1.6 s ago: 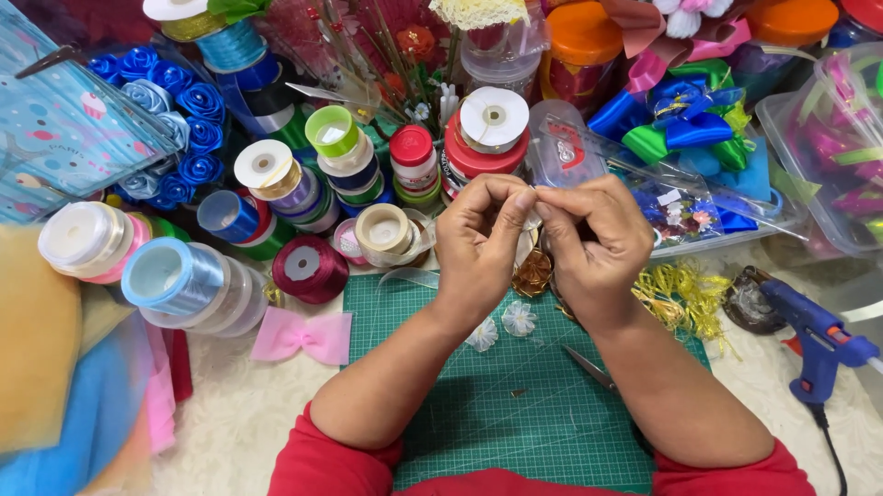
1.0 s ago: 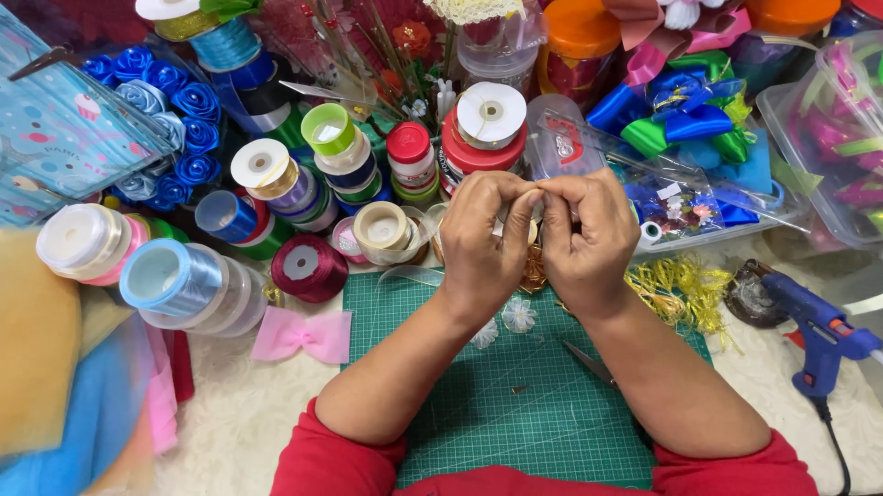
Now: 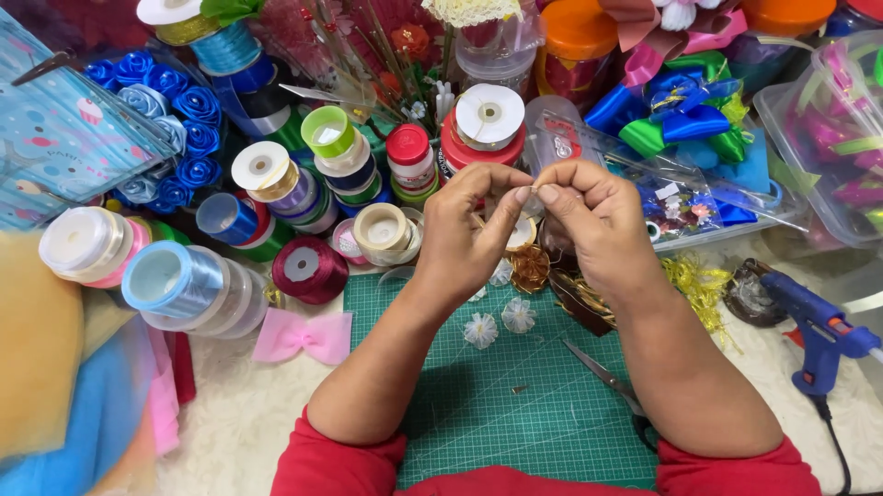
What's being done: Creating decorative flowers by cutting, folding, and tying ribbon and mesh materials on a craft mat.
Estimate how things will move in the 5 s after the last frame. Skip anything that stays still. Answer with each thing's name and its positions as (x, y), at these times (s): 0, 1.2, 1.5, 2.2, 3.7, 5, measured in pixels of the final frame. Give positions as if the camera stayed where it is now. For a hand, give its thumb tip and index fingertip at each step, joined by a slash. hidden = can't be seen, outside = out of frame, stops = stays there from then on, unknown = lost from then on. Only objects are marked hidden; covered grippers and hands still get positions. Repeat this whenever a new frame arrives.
sheer cream ribbon flower: (528, 207) (535, 219) (528, 217) (517, 225) (523, 248) (513, 265)
sewing needle with thread: hidden hidden hidden (524, 203) (549, 209) (559, 221)
left hand: (522, 191)/(529, 182) (535, 193)/(540, 189) (517, 184)/(525, 187) (513, 183)/(521, 192) (544, 216)/(547, 214) (532, 220)/(535, 241)
right hand: (541, 188)/(533, 188) (541, 195)/(534, 192) (538, 197)/(534, 194) (534, 208)/(529, 202) (559, 193)/(558, 201) (576, 209)/(579, 204)

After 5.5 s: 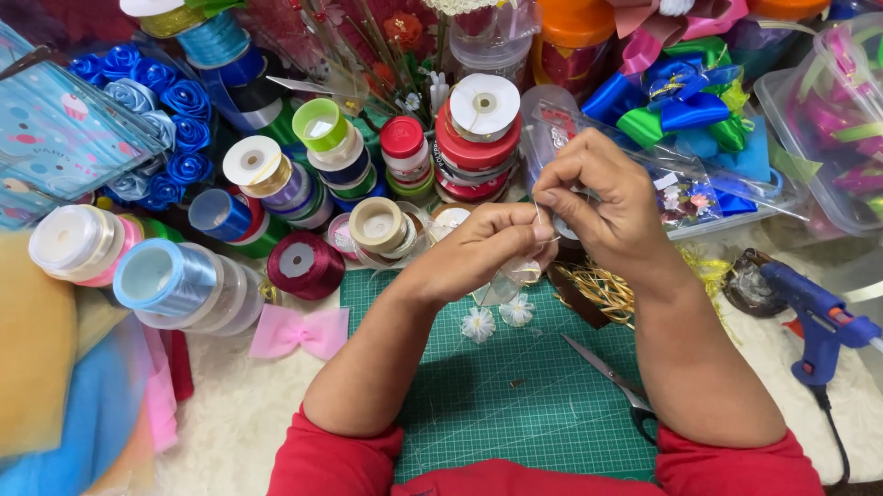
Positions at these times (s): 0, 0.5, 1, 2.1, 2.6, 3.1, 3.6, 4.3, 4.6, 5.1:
sheer cream ribbon flower: (516, 271) (516, 233) (506, 229) (506, 239) (502, 237) (507, 233) (525, 249) (514, 225) (496, 226) (501, 230)
sewing needle with thread: (538, 212) (530, 190) (516, 191) hidden hidden hidden hidden hidden (503, 203) (516, 200)
left hand: (548, 229)/(530, 256) (520, 185)/(528, 218) (515, 177)/(527, 203) (517, 198)/(519, 224) (513, 198)/(508, 219) (514, 210)/(507, 211) (535, 227)/(530, 232) (518, 197)/(519, 202) (497, 180)/(503, 189) (508, 182)/(511, 189)
right hand: (542, 186)/(541, 193) (537, 189)/(529, 172) (529, 187)/(525, 185) (513, 217)/(525, 184) (504, 216)/(508, 197) (508, 201)/(514, 203) (536, 213)/(551, 220) (536, 203)/(532, 203) (536, 199)/(514, 202) (525, 192)/(522, 186)

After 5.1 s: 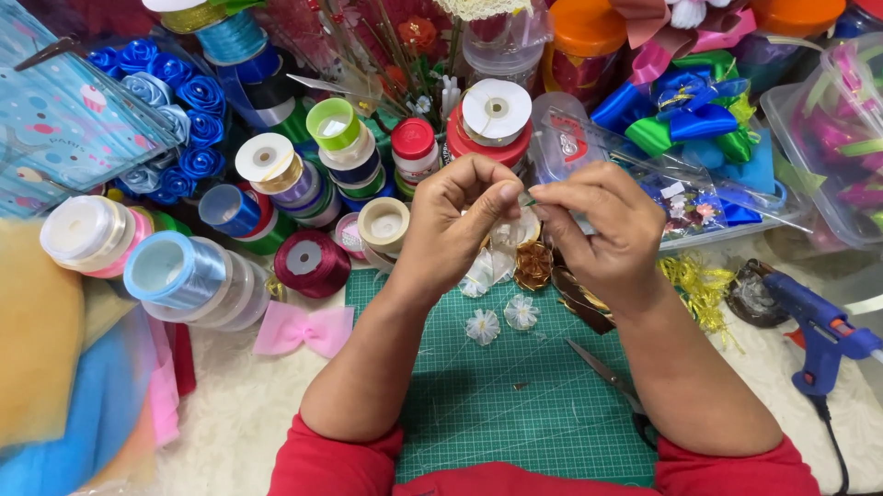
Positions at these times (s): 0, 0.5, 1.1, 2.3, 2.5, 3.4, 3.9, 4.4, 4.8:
sheer cream ribbon flower: (512, 231) (511, 249) (536, 242) (550, 263) (539, 249) (526, 228) (523, 229) (523, 226) (538, 266)
sewing needle with thread: (528, 203) (536, 202) (544, 201) (563, 204) (557, 207) hidden hidden hidden (542, 226)
left hand: (521, 184)/(523, 191) (536, 213)/(518, 157) (548, 213)/(544, 181) (566, 230)/(563, 222) (555, 213)/(552, 207) (526, 200)/(509, 178) (519, 201)/(501, 177) (518, 199)/(500, 176) (540, 241)/(535, 197)
right hand: (538, 194)/(535, 189) (532, 210)/(528, 205) (552, 184)/(546, 197) (568, 188)/(561, 185) (565, 195)/(556, 198) (594, 204)/(585, 202) unknown

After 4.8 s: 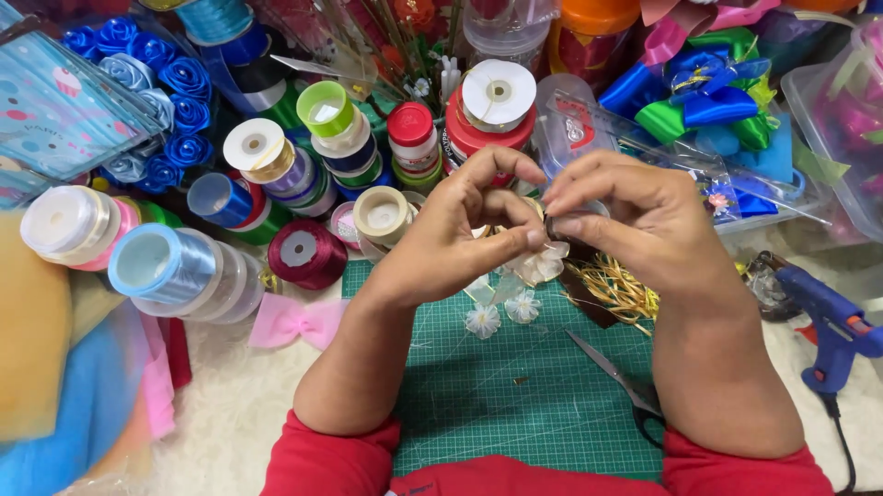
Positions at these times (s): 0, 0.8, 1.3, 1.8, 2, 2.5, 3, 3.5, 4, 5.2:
sheer cream ribbon flower: (539, 260) (526, 257) (515, 252) (530, 248) (534, 251) (526, 248) (511, 215) (507, 230) (524, 261) (520, 244)
sewing needle with thread: (545, 218) hidden hidden hidden (553, 205) (552, 208) (548, 202) (544, 195) (560, 212) (544, 201)
left hand: (543, 234)/(537, 186) (537, 232)/(533, 170) (534, 229)/(521, 130) (547, 229)/(518, 122) (543, 235)/(544, 182) (547, 223)/(543, 216) (496, 163)/(512, 178) (519, 175)/(524, 187) (558, 215)/(557, 212) (543, 196)/(543, 193)
right hand: (559, 225)/(557, 213) (531, 243)/(528, 224) (526, 228)/(530, 228) (551, 213)/(556, 212) (561, 225)/(562, 218) (540, 213)/(547, 220) (538, 188)/(541, 195) (554, 177)/(558, 185) (549, 181)/(552, 189) (554, 191)/(552, 207)

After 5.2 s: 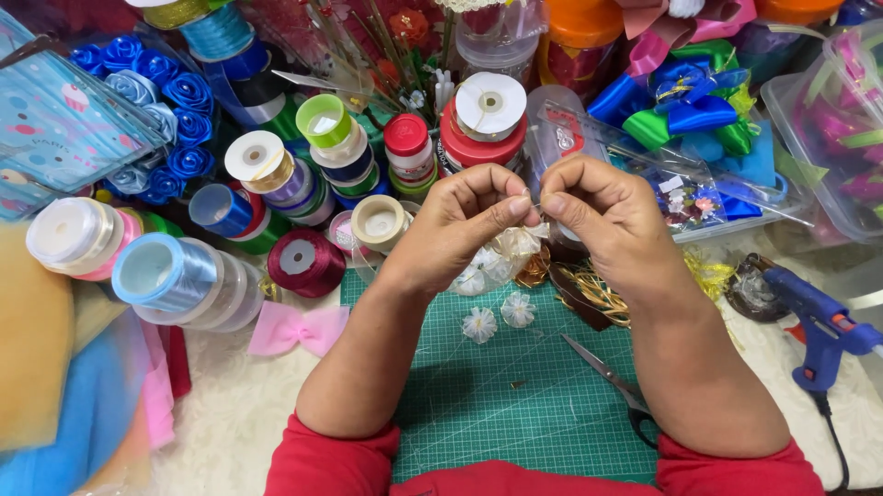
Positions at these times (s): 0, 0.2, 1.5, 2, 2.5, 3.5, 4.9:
sheer cream ribbon flower: (513, 247) (511, 244) (503, 255) (498, 255) (542, 245) (500, 200) (513, 273)
left hand: (534, 200)/(534, 197) (534, 200)/(534, 195) (523, 232)/(516, 151) (517, 234)/(500, 133) (550, 230)/(539, 166) (491, 155)/(500, 170) (468, 214)/(449, 191)
right hand: (544, 196)/(544, 211) (541, 197)/(541, 210) (515, 233)/(502, 217) (512, 224)/(512, 226) (542, 199)/(556, 206) (533, 194)/(527, 198) (527, 245)/(530, 239)

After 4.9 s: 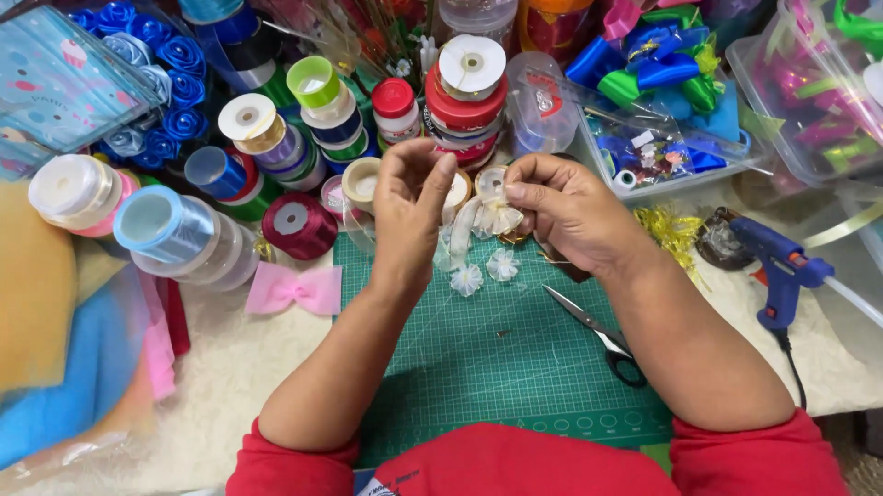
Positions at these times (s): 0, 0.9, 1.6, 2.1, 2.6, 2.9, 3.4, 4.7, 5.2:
sheer cream ribbon flower: (494, 216) (496, 278) (470, 280) (485, 307) (502, 311) (502, 303) (471, 283) (459, 276) (461, 277)
sewing needle with thread: hidden (525, 276) (517, 297) (512, 312) (534, 300) (548, 293) hidden hidden hidden
black-handled scissors: (600, 332) (600, 332) (600, 332) (600, 332) (600, 332) (600, 332) (600, 332) (524, 367) (520, 365)
left hand: (450, 156)/(433, 140) (488, 292)/(491, 296) (473, 299)/(467, 303) (477, 331)/(478, 324) (484, 313)/(497, 308) (494, 310)/(493, 307) (465, 294)/(463, 298) (454, 289)/(456, 286) (458, 294)/(459, 290)
right hand: (507, 189)/(509, 183) (535, 271)/(535, 271) (592, 347)/(591, 323) (531, 311)/(525, 311) (524, 310)/(519, 307) (550, 303)/(544, 283) (641, 369)/(647, 351) (554, 411)/(544, 434) (538, 408)/(536, 430)

